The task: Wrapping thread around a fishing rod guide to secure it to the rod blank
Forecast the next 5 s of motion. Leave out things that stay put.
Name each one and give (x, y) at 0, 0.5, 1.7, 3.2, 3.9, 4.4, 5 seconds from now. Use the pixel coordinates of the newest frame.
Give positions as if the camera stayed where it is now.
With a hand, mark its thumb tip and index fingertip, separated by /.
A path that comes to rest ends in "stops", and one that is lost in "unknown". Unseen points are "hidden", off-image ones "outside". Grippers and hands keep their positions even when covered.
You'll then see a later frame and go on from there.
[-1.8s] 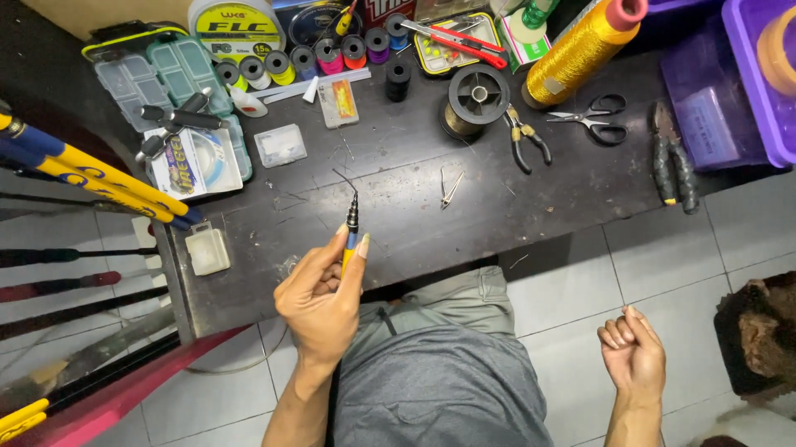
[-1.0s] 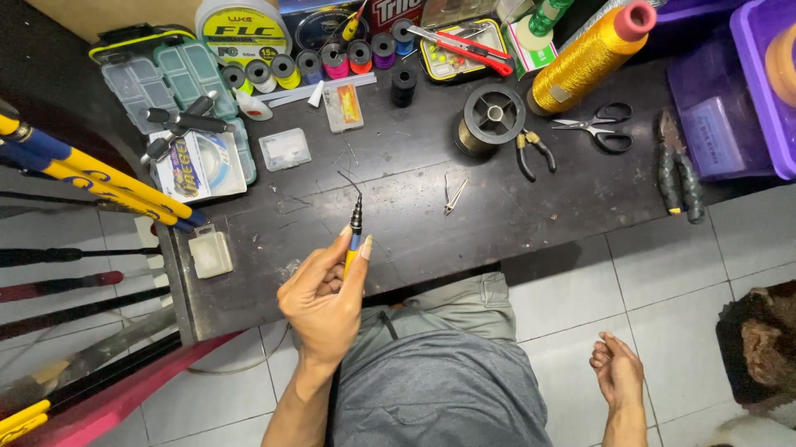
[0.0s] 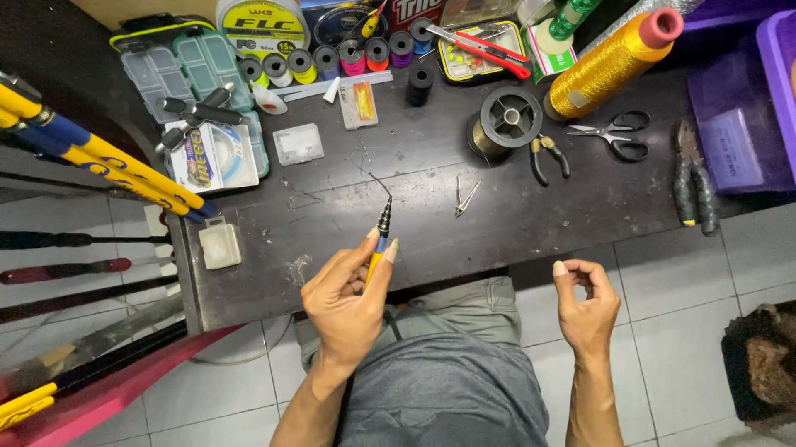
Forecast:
yellow and blue telescopic fishing rod: (379, 247) (414, 253) (358, 243) (304, 240) (272, 294) (287, 289) (223, 293)
thin strand of wrapping thread: (483, 154) (483, 154) hidden (443, 161) (363, 168) (375, 186) (355, 257)
left hand: (391, 253)/(375, 234) (422, 262)/(413, 242) (377, 248)/(354, 226) (313, 237)/(292, 225) (283, 293)/(261, 283) (294, 291)/(276, 280) (235, 293)/(205, 285)
right hand: (558, 265)/(562, 263) (493, 186)/(503, 180) (500, 151)/(452, 131) (478, 144)/(475, 114) (334, 243)/(371, 120) (349, 262)/(378, 143) (368, 272)/(376, 186)

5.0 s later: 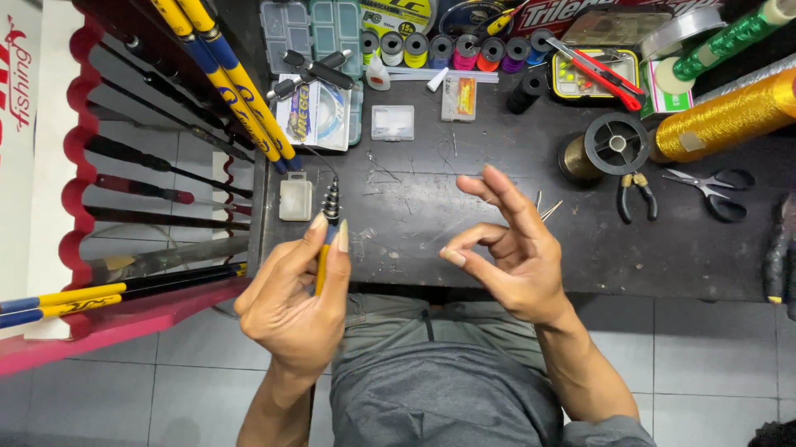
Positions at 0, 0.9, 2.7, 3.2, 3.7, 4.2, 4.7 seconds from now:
yellow and blue telescopic fishing rod: (328, 236) (247, 238) (323, 226) (348, 230) (363, 226) (367, 229) (377, 223)
thin strand of wrapping thread: (443, 238) (373, 218) hidden hidden (660, 254) (661, 239) (661, 226)
left hand: (337, 239)/(317, 223) (260, 236)/(231, 226) (333, 227)/(314, 215) (357, 232)/(344, 216) (371, 229)/(359, 212) (374, 231)/(362, 214) (383, 228)/(374, 209)
right hand: (455, 255)/(490, 173) (580, 178)/(576, 186) (792, 341)/outside (785, 137)/(781, 109) (738, 198)/(739, 187) outside (740, 184)/(737, 184)

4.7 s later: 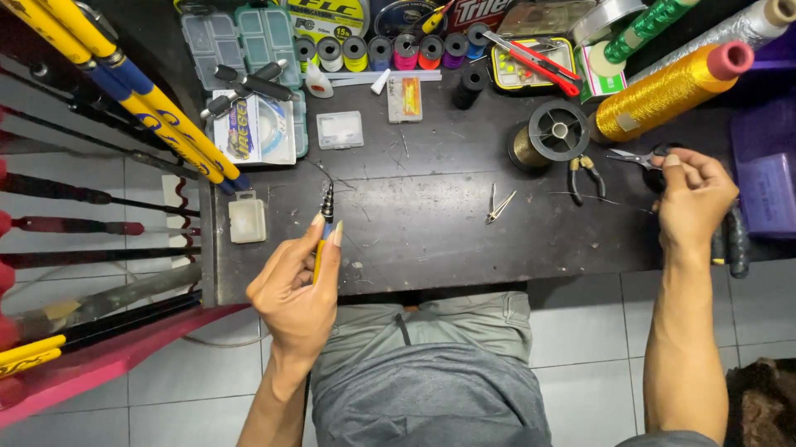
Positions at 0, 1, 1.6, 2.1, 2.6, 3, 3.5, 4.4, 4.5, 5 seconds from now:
yellow and blue telescopic fishing rod: (326, 233) (350, 238) (391, 190) (462, 140) (484, 76) (469, 33) (476, 40) (485, 73) (489, 73) (496, 75)
thin strand of wrapping thread: (609, 202) hidden (518, 109) (505, 38) (445, 44) (466, 109) (491, 68) hidden hidden hidden
left hand: (334, 237)/(320, 220) (358, 241)/(349, 228) (402, 194)/(391, 180) (458, 152)/(466, 124) (476, 107)/(485, 53) (481, 113)/(466, 19) (484, 81)/(477, 23) (488, 84)/(507, 46) (490, 88)/(511, 51) (498, 93)/(516, 56)
right hand: (673, 156)/(671, 156) (514, 147)/(526, 139) (554, 115)/(553, 121) (527, 55)/(528, 50) (477, 51)/(471, 63) (483, 104)/(483, 117) (502, 76)/(497, 80) (536, 2)/(553, 9) (533, 3)/(548, 13) (526, 4)/(536, 23)

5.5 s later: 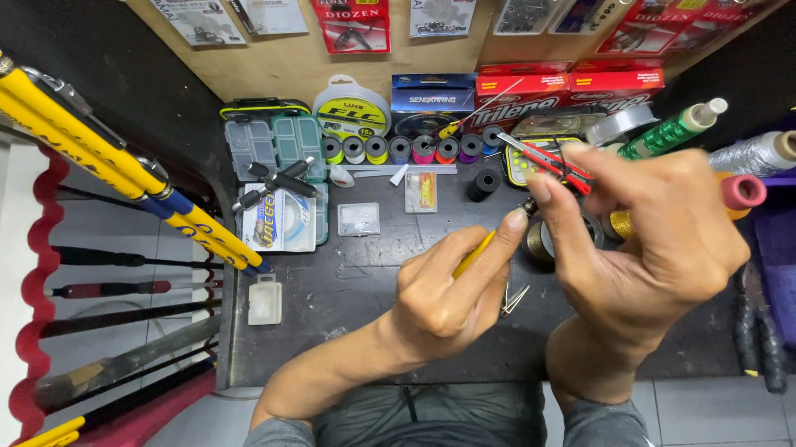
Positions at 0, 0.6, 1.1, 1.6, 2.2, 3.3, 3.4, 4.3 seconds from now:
yellow and blue telescopic fishing rod: (495, 233) (462, 209) (461, 202) (462, 203) (477, 205) (528, 237) (525, 233) (484, 200)
thin strand of wrapping thread: hidden (484, 229) (490, 221) (496, 228) hidden (579, 167) (579, 166) (515, 214)
left hand: (498, 240)/(513, 219) (450, 231)/(461, 207) (450, 224)/(453, 198) (455, 222)/(458, 197) (465, 224)/(472, 200) (508, 251)/(529, 233) (504, 249)/(524, 230) (532, 286)/(479, 197)
right hand: (541, 163)/(573, 155) (486, 260)/(478, 229) (520, 235)/(512, 231) (526, 249)/(522, 243) (540, 180)/(548, 129) (621, 120)/(618, 133) (627, 107)/(623, 121) (530, 223)/(530, 230)

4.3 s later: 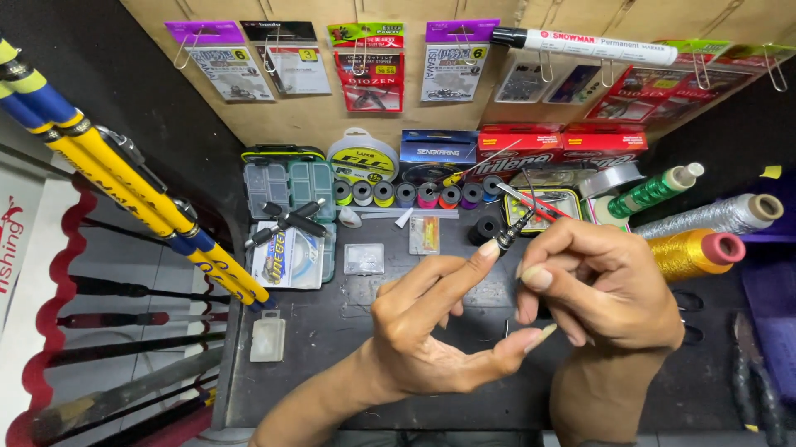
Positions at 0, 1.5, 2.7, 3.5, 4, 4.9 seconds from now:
yellow and blue telescopic fishing rod: (491, 251) (466, 244) (472, 245) (497, 263) (513, 272) (475, 240)
thin strand of wrapping thread: (519, 263) (521, 218) (494, 243) hidden hidden (491, 241)
left hand: (535, 332)/(487, 248) (466, 282)/(469, 234) (466, 263)/(471, 236) (496, 276)/(514, 253) (509, 287)/(528, 264) (460, 261)/(472, 238)
right hand: (532, 272)/(532, 278) (548, 212)/(549, 218) (507, 242)/(506, 248) (516, 224)/(528, 227) (517, 227)/(528, 236) (517, 273)/(493, 238)

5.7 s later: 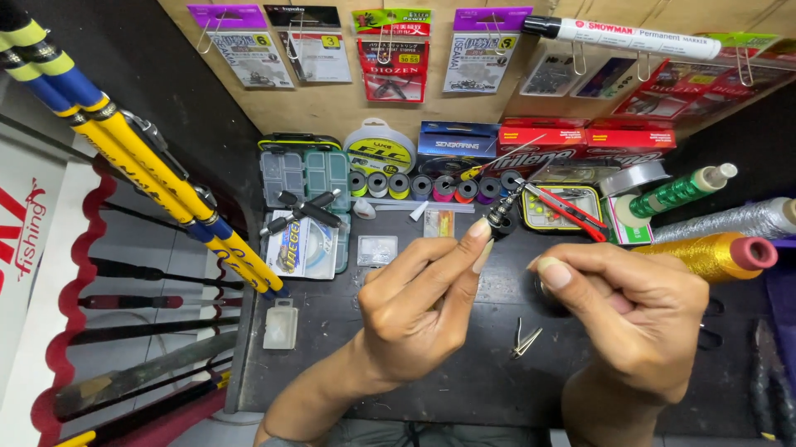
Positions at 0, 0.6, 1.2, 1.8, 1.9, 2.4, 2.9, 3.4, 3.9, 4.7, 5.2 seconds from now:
yellow and blue telescopic fishing rod: (483, 235) (489, 245) (497, 253) (497, 255) (495, 255) (492, 251) (490, 254) (490, 248) (493, 251) (489, 252) (486, 248)
thin strand of wrapping thread: (517, 252) (517, 234) (533, 231) (533, 232) (532, 232) (529, 230) (526, 229) (525, 230) (527, 233) (522, 235) (519, 240)
left hand: (474, 252)/(481, 229) (477, 257)/(484, 214) (501, 274)/(494, 266) (509, 279)/(499, 264) (506, 278)/(500, 265) (493, 273)/(492, 264) (510, 277)/(476, 257) (489, 269)/(489, 266) (497, 272)/(496, 264) (507, 284)/(487, 246) (495, 276)/(489, 234)
right hand: (545, 265)/(541, 268) (541, 256)/(520, 233) (542, 257)/(536, 221) (545, 255)/(539, 222) (545, 256)/(538, 222) (543, 255)/(531, 220) (544, 254)/(531, 220) (546, 253)/(533, 220) (549, 253)/(536, 224) (546, 254)/(529, 227) (550, 260)/(529, 243)

